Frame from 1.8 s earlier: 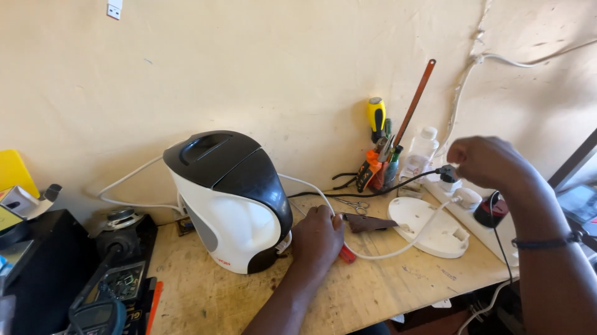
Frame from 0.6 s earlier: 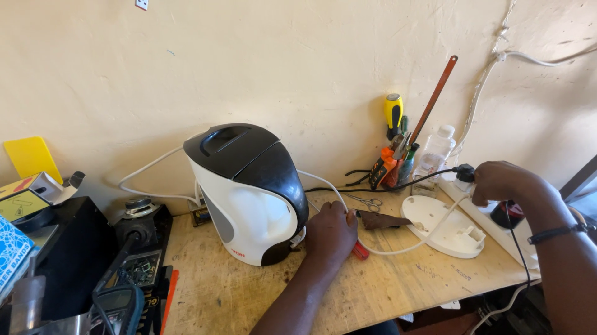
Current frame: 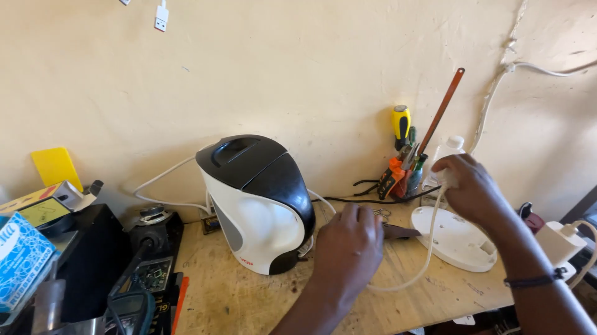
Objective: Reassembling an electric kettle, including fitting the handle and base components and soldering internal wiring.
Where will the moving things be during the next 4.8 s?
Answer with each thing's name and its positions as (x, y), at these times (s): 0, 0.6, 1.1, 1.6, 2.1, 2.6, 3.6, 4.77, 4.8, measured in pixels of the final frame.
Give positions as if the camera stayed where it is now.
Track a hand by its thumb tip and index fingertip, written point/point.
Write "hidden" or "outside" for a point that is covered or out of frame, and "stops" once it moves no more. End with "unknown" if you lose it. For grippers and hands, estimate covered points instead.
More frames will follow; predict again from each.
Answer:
black and white electric kettle: (257, 205) (264, 205) (287, 214) (294, 220) (294, 224) (299, 213) (312, 205) (296, 210) (298, 210)
white plug with power cord: (448, 177) (442, 166) (457, 167) (473, 175) (499, 192) (494, 199) (490, 206) stops
left hand: (378, 215)/(367, 225) (286, 200)/(295, 167) (251, 181)/(242, 163) (252, 208)/(267, 172) (278, 231)/(278, 213) (298, 208)/(288, 185) (302, 203)/(355, 191) (299, 210)/(286, 191) (299, 210)/(286, 191)
right hand: (459, 192)/(434, 172) (431, 176)/(433, 157) (444, 182)/(455, 157) (479, 188)/(464, 165) (505, 208)/(498, 197) (506, 208)/(497, 204) (506, 219)/(501, 215) (496, 203)/(498, 207) (495, 202)/(495, 205)

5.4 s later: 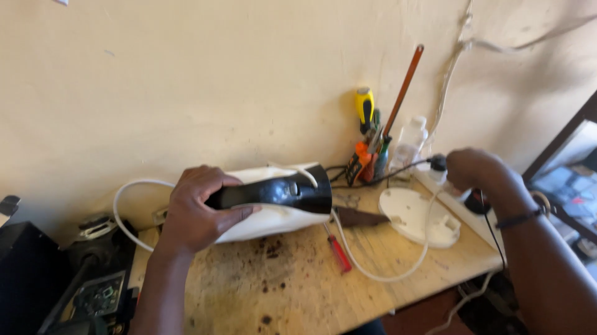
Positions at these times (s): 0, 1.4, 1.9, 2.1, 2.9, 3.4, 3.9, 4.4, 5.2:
right hand: (458, 185)/(460, 179) (302, 152)/(298, 153) (301, 169)/(295, 164) (297, 172)/(294, 161) (319, 158)/(301, 159) (344, 148)/(309, 152) (336, 145)/(308, 151) (453, 178)/(467, 177) (456, 193)/(458, 187)

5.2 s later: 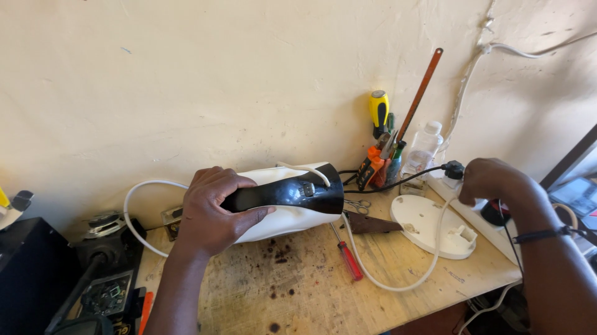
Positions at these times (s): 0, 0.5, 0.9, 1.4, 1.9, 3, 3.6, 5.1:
black and white electric kettle: (275, 200) (276, 198) (278, 197) (274, 209) (287, 212) (224, 184) (243, 181) (257, 198)
white plug with power cord: (465, 194) (426, 156) (372, 167) (336, 191) hidden (334, 191) stops
red-handled screwdriver: (349, 259) (349, 259) (349, 259) (349, 259) (349, 259) (349, 259) (349, 259) (389, 151)
left hand: (272, 208)/(255, 191) (271, 209)/(255, 188) (254, 201)/(261, 185) (234, 194)/(271, 182) (307, 184)/(315, 163) (232, 152)/(236, 155) (270, 162)/(278, 159) (236, 209)/(215, 166)
right hand: (471, 204)/(472, 197) (426, 174)/(414, 148) (362, 171)/(358, 151) (356, 186)/(348, 187) (319, 192)/(302, 181) (303, 261)/(291, 266) (306, 237)/(298, 240) (384, 151)/(396, 142)

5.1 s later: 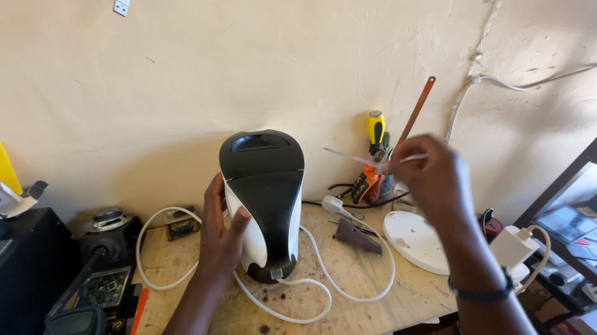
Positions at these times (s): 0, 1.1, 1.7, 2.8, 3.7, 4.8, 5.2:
black and white electric kettle: (263, 203) (264, 198) (264, 199) (263, 200) (286, 198) (332, 196) (332, 196)
red-handled screwdriver: (387, 166) (409, 92) (407, 99) (385, 138) stops
round white kettle base: (417, 241) (417, 241) (417, 241) (417, 241) (397, 211) (223, 308) (242, 303)
left hand: (245, 210)/(226, 171) (236, 200)/(233, 172) (236, 201)/(235, 174) (238, 204)/(219, 174) (296, 209)/(235, 188) (227, 222)/(244, 231) (238, 235)/(243, 227)
right hand: (382, 167)/(393, 160) (400, 84)/(411, 59) (399, 91)/(407, 67) (415, 212)/(420, 218) (390, 229)/(405, 194) outside/(233, 274) (268, 263)/(258, 254)

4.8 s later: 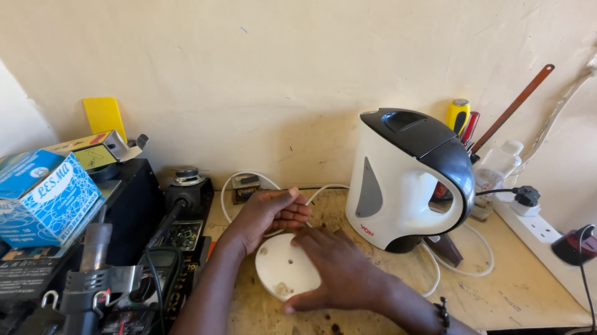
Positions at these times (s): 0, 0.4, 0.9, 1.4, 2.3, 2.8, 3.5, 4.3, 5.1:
round white kettle base: (294, 267) (310, 266) (309, 267) (308, 273) (295, 207) (289, 199) (286, 207) (286, 206) (282, 195)
left hand: (296, 191)/(308, 203) (300, 207)/(305, 200) (294, 197)/(299, 191) (292, 198)/(299, 193) (285, 170)/(289, 172) (268, 155)/(286, 157) (241, 157)/(282, 157) (238, 155)/(291, 163) (260, 173)/(265, 177)
right hand: (285, 311)/(294, 241) (327, 237)/(318, 227) (306, 234)/(302, 226) (302, 260)/(308, 231) (320, 183)/(312, 173) (320, 182)/(310, 173) (319, 189)/(309, 178) (323, 195)/(312, 178) (323, 187)/(310, 164)

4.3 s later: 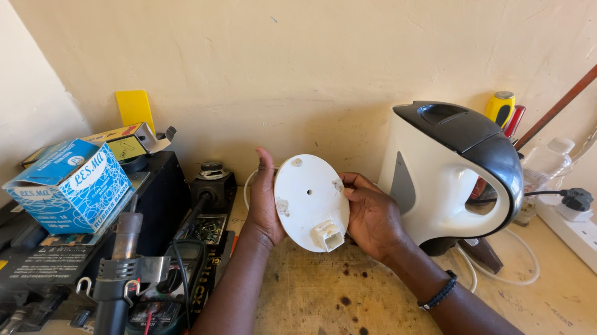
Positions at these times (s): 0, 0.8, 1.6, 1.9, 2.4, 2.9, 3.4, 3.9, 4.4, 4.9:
round white kettle base: (312, 203) (306, 191) (306, 194) (304, 189) (301, 186) (306, 186) (312, 210) (325, 219) (327, 222) (327, 234)
black soldering iron: (193, 216) (193, 216) (193, 216) (193, 216) (193, 216) (193, 216) (193, 216) (185, 217) (200, 204) (357, 136)
left hand: (263, 149)/(316, 159) (283, 170)/(287, 174) (278, 167)/(283, 166) (270, 160)/(275, 159) (263, 156)/(268, 156) (266, 158)/(269, 157) (296, 180)/(293, 180) (302, 183)/(306, 186) (303, 185)/(291, 197) (305, 199)/(310, 203)
right hand: (348, 193)/(336, 175) (349, 184)/(335, 160) (349, 185)/(334, 163) (348, 183)/(333, 162) (340, 212)/(329, 160) (343, 209)/(332, 162) (350, 212)/(326, 182) (180, 238)/(160, 227) (194, 200)/(173, 191) (353, 128)/(351, 126)

